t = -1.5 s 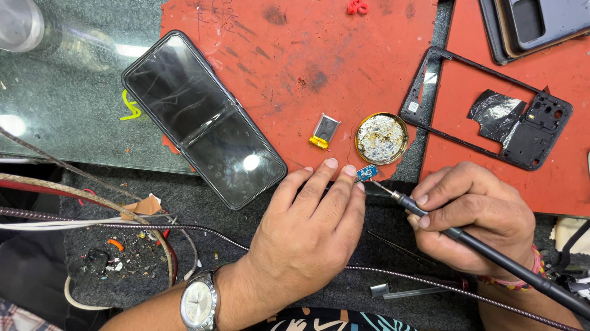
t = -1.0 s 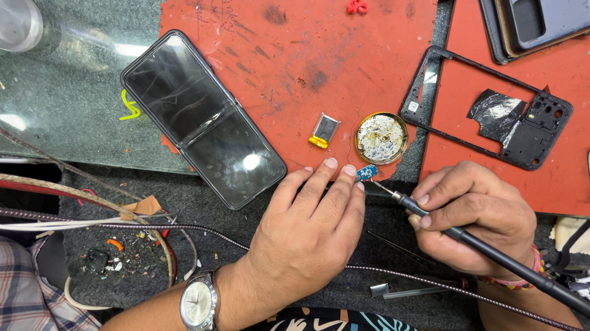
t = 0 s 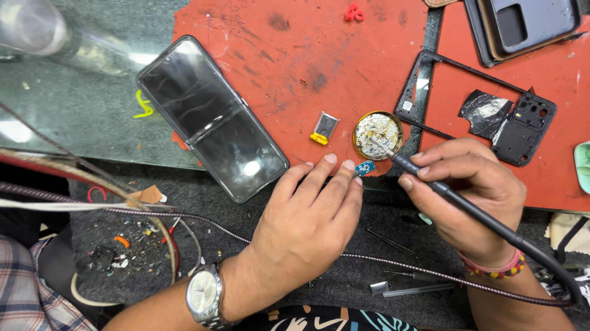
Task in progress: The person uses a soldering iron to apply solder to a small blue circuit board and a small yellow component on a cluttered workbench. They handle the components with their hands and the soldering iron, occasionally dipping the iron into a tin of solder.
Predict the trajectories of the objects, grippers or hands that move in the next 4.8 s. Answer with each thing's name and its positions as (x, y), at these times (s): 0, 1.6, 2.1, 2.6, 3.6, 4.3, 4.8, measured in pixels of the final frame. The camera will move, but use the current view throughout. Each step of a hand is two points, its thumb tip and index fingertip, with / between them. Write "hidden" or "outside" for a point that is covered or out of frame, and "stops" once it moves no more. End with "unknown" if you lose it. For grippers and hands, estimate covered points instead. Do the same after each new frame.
black soldering iron: (461, 203) (510, 218) (468, 178) (503, 216) outside (440, 302) (377, 302)
small black wire spool: hidden hidden hidden outside (317, 295) (292, 269) (303, 281)
right hand: (410, 181)/(426, 174) (511, 207)/(468, 176) (469, 204)/(450, 185) (489, 196)/(466, 180) (369, 308)/(410, 322) (380, 278)/(416, 285) (328, 291)/(360, 293)

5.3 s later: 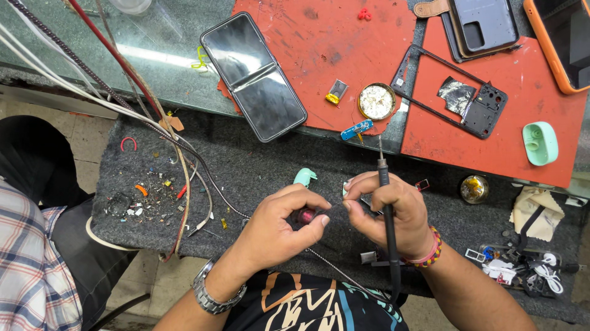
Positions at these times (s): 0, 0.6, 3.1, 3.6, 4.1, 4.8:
black soldering iron: (388, 213) (395, 220) hidden hidden (431, 245) (455, 222)
small black wire spool: (305, 216) (308, 209) hidden hidden (212, 223) (212, 223)
left hand: (322, 223)/(324, 210) (327, 233)/(317, 189) unknown
right hand: (346, 206)/(377, 205) (352, 208)/(384, 210) outside (462, 317)/outside (384, 231)/(420, 237) (408, 209)/(444, 214)

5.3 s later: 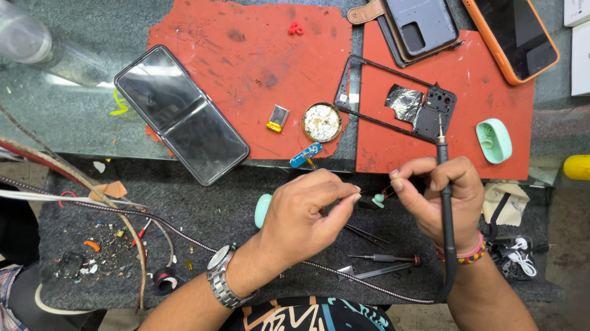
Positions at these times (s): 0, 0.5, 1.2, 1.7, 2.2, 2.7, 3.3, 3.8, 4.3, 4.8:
black soldering iron: (446, 202) (514, 244) (442, 243) (454, 267) (413, 184) (363, 179) (357, 190) (364, 183) (373, 170) (375, 159)
left hand: (354, 200)/(354, 193) (358, 197)/(359, 187) (352, 212)/(352, 202) (292, 215)/(289, 204) (280, 148)/(276, 135) (289, 169)/(285, 156) (286, 188)/(299, 166) (288, 178)/(284, 165) (271, 162)/(265, 151) (268, 165)/(262, 156)
right hand: (401, 184)/(433, 183) (472, 202)/(510, 225) (440, 212)/(453, 226) (449, 270)/(451, 232) (412, 185)/(385, 156) (317, 167)/(351, 167) (314, 178)/(345, 183) (321, 171)/(353, 171) (333, 156)/(359, 153) (348, 139)/(350, 132)

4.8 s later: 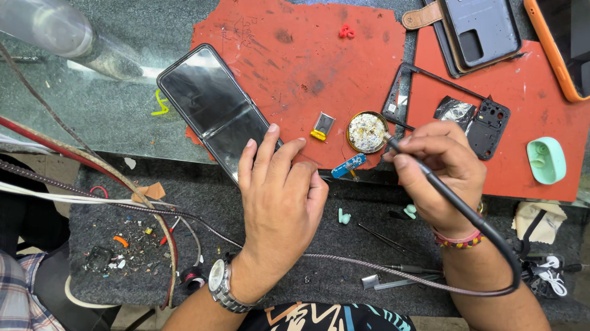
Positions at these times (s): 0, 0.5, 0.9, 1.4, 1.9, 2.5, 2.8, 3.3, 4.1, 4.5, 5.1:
black soldering iron: (433, 179) (415, 190) (418, 189) (421, 187) (414, 188) (421, 198) (410, 202) (422, 181) (457, 194) (462, 220) (404, 211)
small blue circuit board: (348, 165) (348, 165) (348, 165) (348, 165) (348, 165) (348, 165) (348, 165) (348, 165) (408, 165) (430, 157) (430, 157)
right hand: (403, 156)/(405, 149) (375, 170)/(388, 168) (377, 169)/(390, 167) (380, 167)/(393, 166) (375, 166)/(390, 164) (382, 181)/(399, 181) (370, 191)/(385, 189) (383, 185)/(395, 170) (415, 171)/(434, 179) (439, 223)/(431, 187) (368, 198)/(378, 191)

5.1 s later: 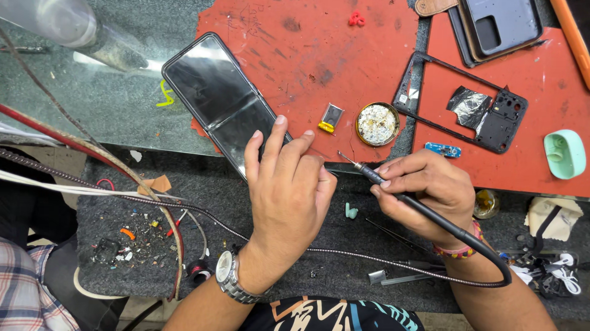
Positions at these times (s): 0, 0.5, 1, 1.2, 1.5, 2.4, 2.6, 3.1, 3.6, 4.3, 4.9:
black soldering iron: (415, 205) (408, 207) (410, 209) (410, 210) (413, 212) (404, 214) (404, 214) (409, 213) (408, 213) (439, 213) (436, 216)
right hand: (377, 192)/(388, 185) (373, 196)/(379, 188) (370, 196)/(380, 191) (371, 196)/(380, 191) (371, 197)/(381, 192) (368, 200)/(375, 196) (367, 199)/(374, 196) (370, 200)/(381, 195) (370, 200)/(380, 194) (405, 187)/(420, 190) (402, 188)/(416, 191)

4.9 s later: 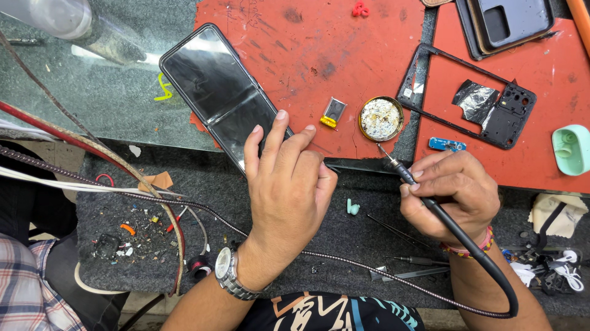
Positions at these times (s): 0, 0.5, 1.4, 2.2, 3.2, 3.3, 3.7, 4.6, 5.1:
black soldering iron: (441, 213) (441, 212) (420, 204) (414, 211) (411, 219) (411, 219) (421, 213) (431, 207) (435, 203)
left hand: (322, 166)/(316, 162) (322, 166)/(316, 162) (322, 167)/(316, 161) (323, 167)/(317, 163) (322, 166)/(316, 162) (322, 166)/(316, 162) (321, 165)/(317, 163) (332, 161)/(330, 152) (333, 163)/(333, 154)
right hand: (406, 185)/(420, 188) (404, 184)/(420, 188) (382, 192)/(399, 189) (376, 197)/(384, 193) (372, 205)/(378, 203) (373, 205)/(378, 203) (381, 199)/(389, 198) (388, 191)/(408, 189) (395, 185)/(416, 184)

